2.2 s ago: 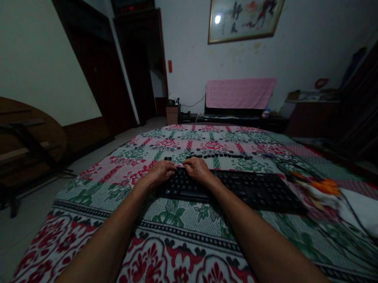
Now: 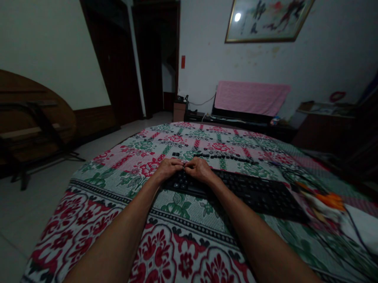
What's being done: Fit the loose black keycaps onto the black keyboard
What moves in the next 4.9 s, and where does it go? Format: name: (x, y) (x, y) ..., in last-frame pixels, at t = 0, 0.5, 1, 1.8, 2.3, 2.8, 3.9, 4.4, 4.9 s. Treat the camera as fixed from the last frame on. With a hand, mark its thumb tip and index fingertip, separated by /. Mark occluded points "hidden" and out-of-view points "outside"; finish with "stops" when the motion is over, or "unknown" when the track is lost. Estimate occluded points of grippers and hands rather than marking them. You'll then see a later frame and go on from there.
black keycap: (178, 154) (178, 154) (178, 154) (178, 154) (178, 154) (178, 154) (178, 161) stops
left hand: (182, 168)/(185, 166) (182, 168)/(184, 167) (182, 168)/(184, 167) (181, 166)/(184, 166) (172, 163)/(176, 161) (172, 163)/(176, 161) (176, 159)/(177, 161) (177, 162)/(178, 165) (176, 166)/(178, 165)
right hand: (187, 168)/(185, 170) (187, 168)/(185, 168) (186, 168)/(185, 169) (190, 162)/(187, 164) (185, 158)/(181, 157) (179, 155)/(178, 153) (181, 163)/(177, 162) (182, 166)/(179, 164) (181, 167)/(180, 165)

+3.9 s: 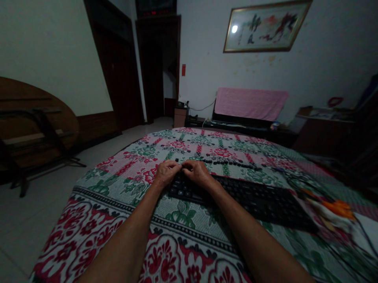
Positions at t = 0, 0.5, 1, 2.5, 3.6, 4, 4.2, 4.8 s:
black keycap: (177, 160) (177, 160) (177, 160) (177, 160) (176, 160) (176, 163) (177, 165) (191, 170)
left hand: (180, 166)/(180, 168) (180, 168)/(181, 172) (179, 173)/(181, 172) (181, 173)/(181, 174) (176, 161)/(175, 157) (176, 163)/(177, 164) (176, 165)/(178, 164) (190, 171)/(192, 170)
right hand: (185, 170)/(181, 168) (185, 173)/(183, 170) (185, 174)/(183, 172) (185, 174)/(183, 173) (215, 174)/(212, 176) (215, 174)/(212, 176) (214, 174)/(212, 177) (218, 176)/(213, 172)

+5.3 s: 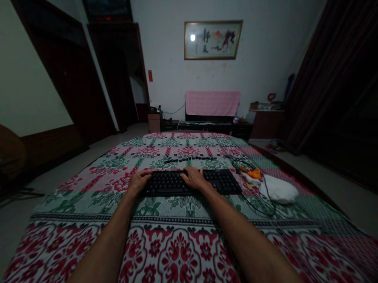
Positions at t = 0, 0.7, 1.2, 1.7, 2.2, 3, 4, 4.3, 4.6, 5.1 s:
left hand: (150, 175)/(152, 172) (162, 178)/(163, 176) (159, 176)/(161, 175) unknown
right hand: (182, 174)/(183, 171) (192, 174)/(192, 173) (177, 174)/(177, 174) (178, 175)/(177, 173) (178, 175)/(177, 174) (178, 176)/(177, 174) (180, 175)/(178, 175) (180, 176)/(178, 176) (179, 174)/(178, 177) (169, 163)/(167, 161)

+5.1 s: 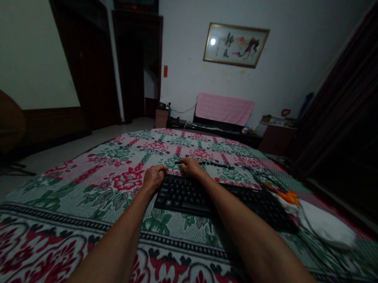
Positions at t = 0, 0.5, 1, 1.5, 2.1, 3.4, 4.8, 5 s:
black keycap: (177, 163) (177, 163) (183, 166) (179, 168) (164, 173) hidden hidden hidden
left hand: (162, 171)/(168, 169) (163, 170)/(169, 169) (164, 170)/(168, 168) (165, 171)/(167, 167) (165, 170)/(167, 168) (166, 175)/(169, 171) (170, 176)/(169, 170) (171, 177)/(171, 174)
right hand: (182, 165)/(179, 161) (179, 164)/(178, 164) (187, 172)/(181, 167) (181, 171)/(178, 170) (169, 176)/(163, 175) (205, 183)/(199, 182) stops

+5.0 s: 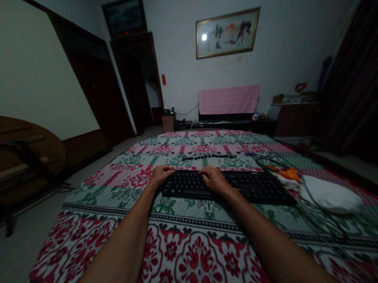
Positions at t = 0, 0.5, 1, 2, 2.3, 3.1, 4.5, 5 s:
left hand: (174, 171)/(174, 170) (167, 165)/(167, 163) (165, 164)/(167, 160) (166, 165)/(167, 161) (167, 166)/(167, 162) (173, 171)/(174, 169) unknown

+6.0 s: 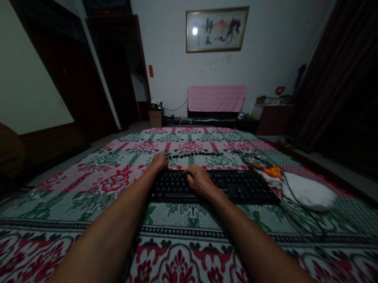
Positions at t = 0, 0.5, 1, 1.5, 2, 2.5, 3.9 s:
black keycap: (161, 160) (156, 165) (161, 163) (162, 168) hidden hidden hidden
right hand: (188, 174)/(183, 174) (188, 175)/(183, 174) (188, 175)/(183, 174) (188, 175)/(184, 174) (188, 175)/(183, 174) (184, 172)/(179, 170) (164, 172)/(163, 171)

